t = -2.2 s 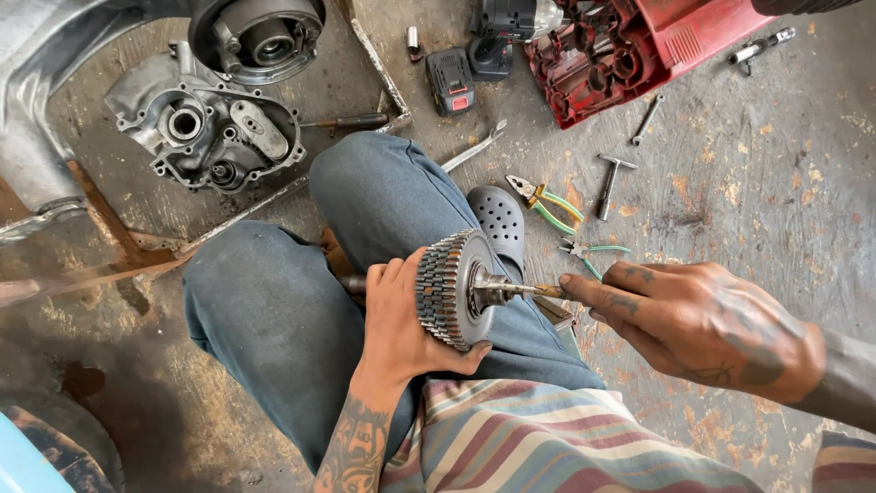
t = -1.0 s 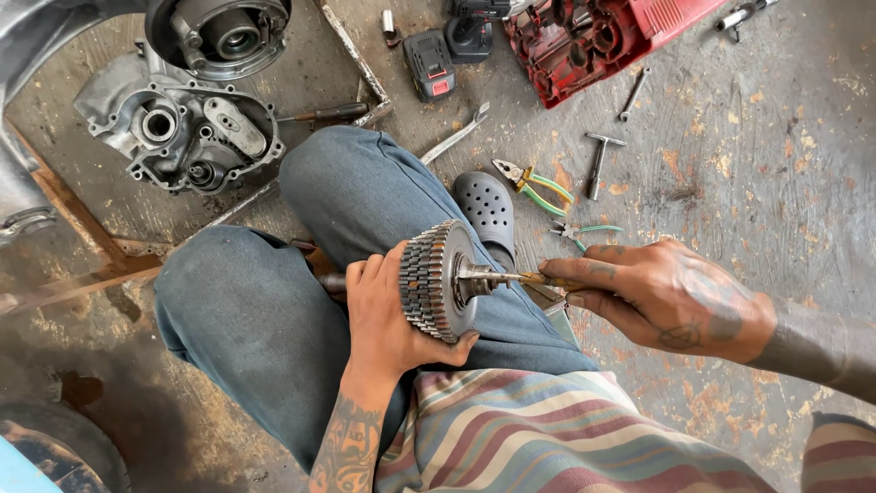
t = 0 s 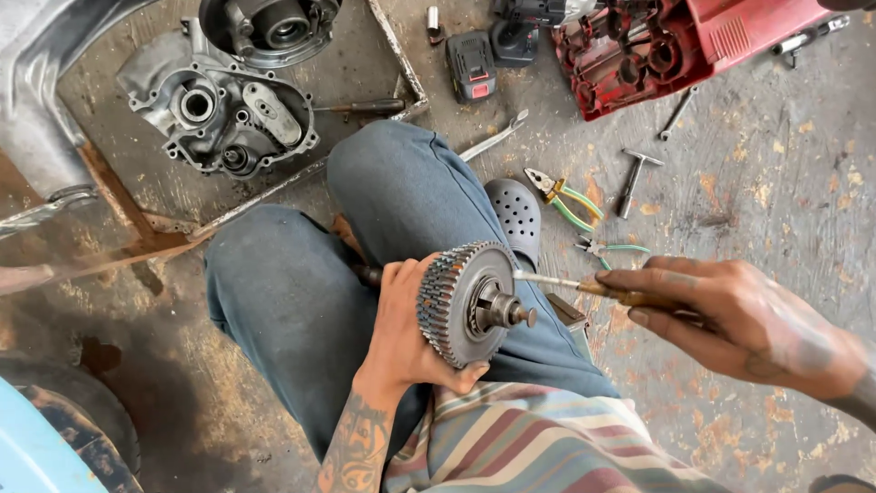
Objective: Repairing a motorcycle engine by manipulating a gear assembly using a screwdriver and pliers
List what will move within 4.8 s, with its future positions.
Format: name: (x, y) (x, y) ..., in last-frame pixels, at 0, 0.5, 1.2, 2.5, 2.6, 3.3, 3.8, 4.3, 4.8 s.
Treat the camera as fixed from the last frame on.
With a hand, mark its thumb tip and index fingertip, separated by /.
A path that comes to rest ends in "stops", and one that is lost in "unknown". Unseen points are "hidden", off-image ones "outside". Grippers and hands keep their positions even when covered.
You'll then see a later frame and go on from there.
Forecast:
amber-handled flat screwdriver: (619, 293) (607, 312) (585, 311) (586, 290) (586, 290) (589, 302) (569, 304) (567, 314) (627, 275)
left hand: (485, 372)/(466, 272) (495, 379)/(471, 272) (492, 378)/(473, 276) (478, 377)/(475, 278) (476, 375)/(469, 280) (491, 349)/(469, 273) (493, 344)/(466, 260) (490, 348)/(465, 264) (477, 381)/(468, 274)
right hand: (645, 319)/(599, 280) (653, 332)/(606, 298) (647, 329)/(582, 292) (635, 298)/(585, 272) (639, 296)/(581, 274) (640, 333)/(582, 281) (619, 343)/(549, 288) (610, 349)/(548, 299) (632, 321)/(598, 249)

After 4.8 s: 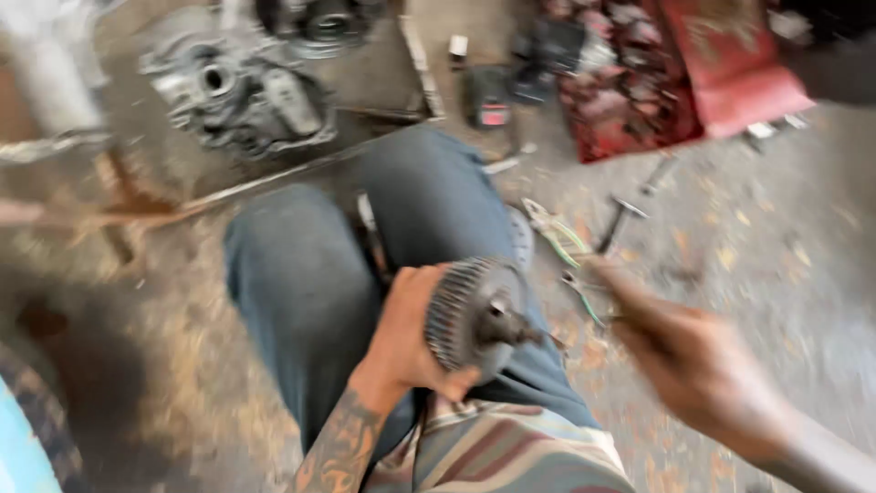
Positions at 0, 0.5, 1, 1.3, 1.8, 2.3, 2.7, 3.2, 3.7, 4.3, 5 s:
steel gear stack on shaft: (475, 319) (461, 312) (458, 301) (461, 300) (459, 299) (460, 304) (457, 305) (452, 310) (462, 341) (425, 307) (478, 429)
amber-handled flat screwdriver: (623, 294) (629, 334) (562, 332) (566, 328) (557, 325) (557, 323) (555, 326) (648, 311) (607, 264) (555, 289) hidden
left hand: (475, 383)/(475, 279) (468, 376)/(465, 275) (481, 361)/(462, 268) (484, 364)/(465, 272) (481, 362)/(463, 267) (479, 368)/(464, 270) (480, 366)/(462, 271) (456, 365)/(454, 275) (442, 376)/(462, 313) (394, 358)/(398, 271) outside/(458, 377)
right hand: (624, 338)/(598, 268) (631, 360)/(582, 293) (628, 373)/(561, 317) (604, 355)/(547, 313) (601, 365)/(541, 308) (608, 362)/(548, 310) (590, 364)/(544, 314) (656, 359)/(625, 297) (594, 273)/(598, 250) (549, 296)/(550, 282) (539, 368)/(485, 305)

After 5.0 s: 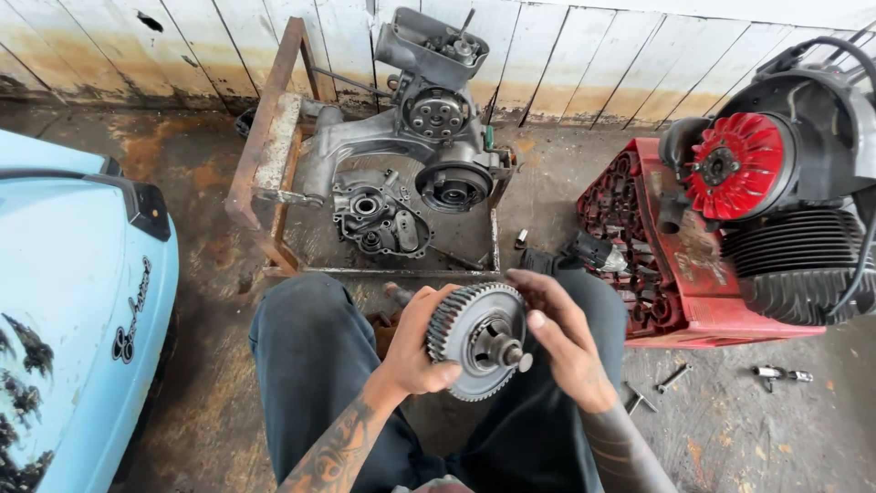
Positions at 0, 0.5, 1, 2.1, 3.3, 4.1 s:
steel gear stack on shaft: (479, 340) (443, 331) (452, 297) (442, 270) (433, 255) (449, 267)
amber-handled flat screwdriver: hidden hidden (559, 403) (559, 403) (559, 403) (601, 361)
left hand: (463, 374)/(478, 309) (402, 327)/(438, 281) (434, 272)/(453, 243) (450, 315)/(441, 229) (432, 284)/(432, 236) (441, 297)/(444, 246)
right hand: (530, 316)/(511, 274) (477, 322)/(459, 297) (474, 322)/(472, 291) (456, 297)/(462, 271) (567, 437)/(585, 433) (601, 380)/(593, 353)

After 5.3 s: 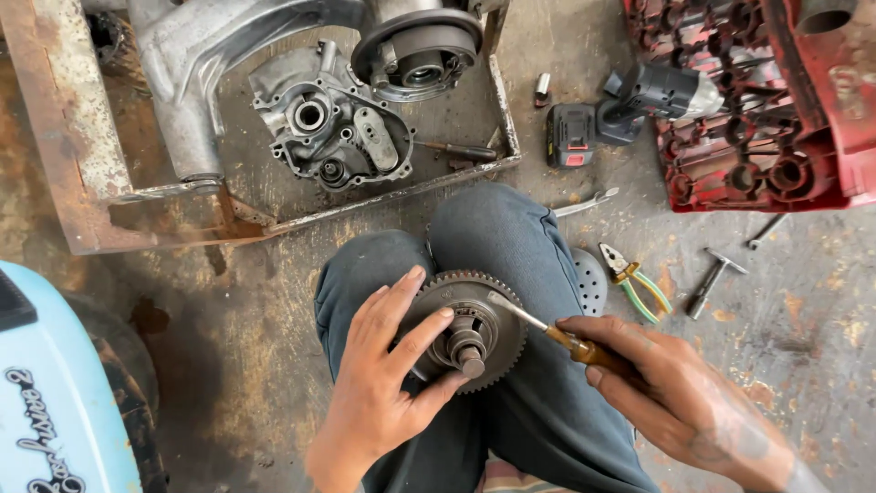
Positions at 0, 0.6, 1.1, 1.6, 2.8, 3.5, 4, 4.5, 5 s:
amber-handled flat screwdriver: (575, 346) (589, 348) (541, 303) (572, 304) (523, 312) (503, 314) (624, 317) (637, 344) (625, 345)
left hand: (464, 374)/(450, 311) (462, 370)/(466, 307) (469, 391)/(426, 295) (459, 396)/(402, 311) (474, 374)/(454, 305) (465, 362)/(458, 306) (475, 386)/(453, 299) (462, 375)/(446, 303) (439, 421)/(383, 361)
right hand: (603, 378)/(565, 331) (613, 378)/(579, 324) (536, 347)/(527, 296) (604, 338)/(570, 289) (511, 349)/(480, 312) (511, 335)/(473, 294) (594, 349)/(574, 290) (613, 371)/(598, 312) (608, 375)/(589, 319)

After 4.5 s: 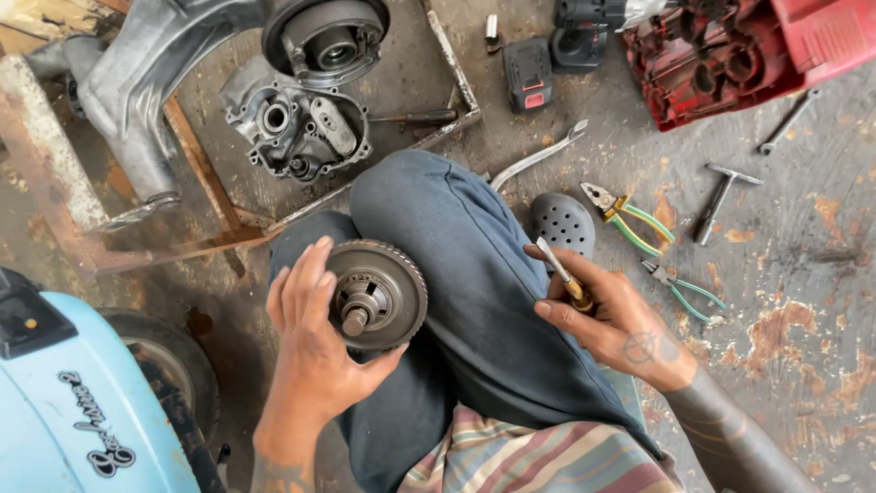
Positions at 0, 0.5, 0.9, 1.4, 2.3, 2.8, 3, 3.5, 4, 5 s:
amber-handled flat screwdriver: (569, 281) (554, 284) (469, 286) (458, 293) (468, 297) (465, 276) (486, 253) (481, 229) (487, 217) (462, 154)
left hand: (399, 336)/(334, 272) (377, 381)/(310, 334) (398, 342)/(345, 284) (378, 333)/(352, 278) (386, 336)/(346, 296) (378, 333)/(329, 291) (374, 334)/(328, 296) (375, 339)/(335, 301) (375, 335)/(335, 299) (336, 329)/(312, 280)
right hand: (544, 312)/(525, 255) (539, 317)/(518, 263) (482, 320)/(469, 280) (468, 318)/(453, 288) (482, 319)/(448, 281) (500, 298)/(435, 256) (521, 265)/(441, 243) (490, 246)/(434, 235) (482, 238)/(447, 223) (444, 228)/(442, 205)

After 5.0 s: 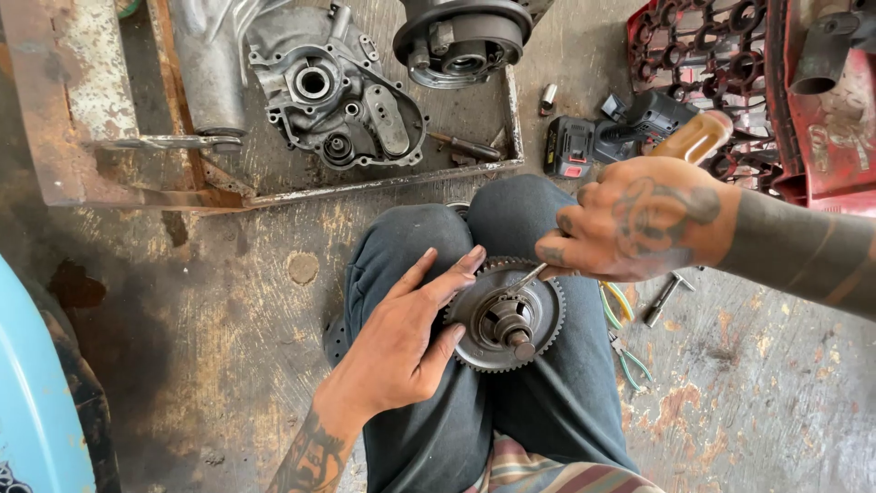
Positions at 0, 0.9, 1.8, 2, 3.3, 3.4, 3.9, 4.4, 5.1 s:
steel gear stack on shaft: (505, 315) (502, 316) (506, 314) (505, 315) (509, 310) (507, 309) (497, 306) (493, 302) (488, 310)
amber-handled flat screwdriver: (623, 203) (629, 214) (618, 185) (623, 199) (575, 359) (576, 359) (562, 346) (543, 347) (562, 344)
left hand: (458, 334)/(471, 275) (456, 333)/(472, 276) (493, 376)/(472, 275) (493, 376)/(471, 276) (486, 375)/(464, 277) (483, 373)/(465, 275) (483, 367)/(467, 287) (479, 365)/(464, 284) (529, 428)/(517, 365)
right hand: (566, 261)/(574, 239) (581, 251)/(585, 245) (577, 231)/(588, 233) (581, 259)/(584, 238) (577, 383)/(532, 321) (575, 379)/(534, 320) (568, 364)/(524, 304) (558, 368)/(511, 298) (577, 329)/(575, 302)

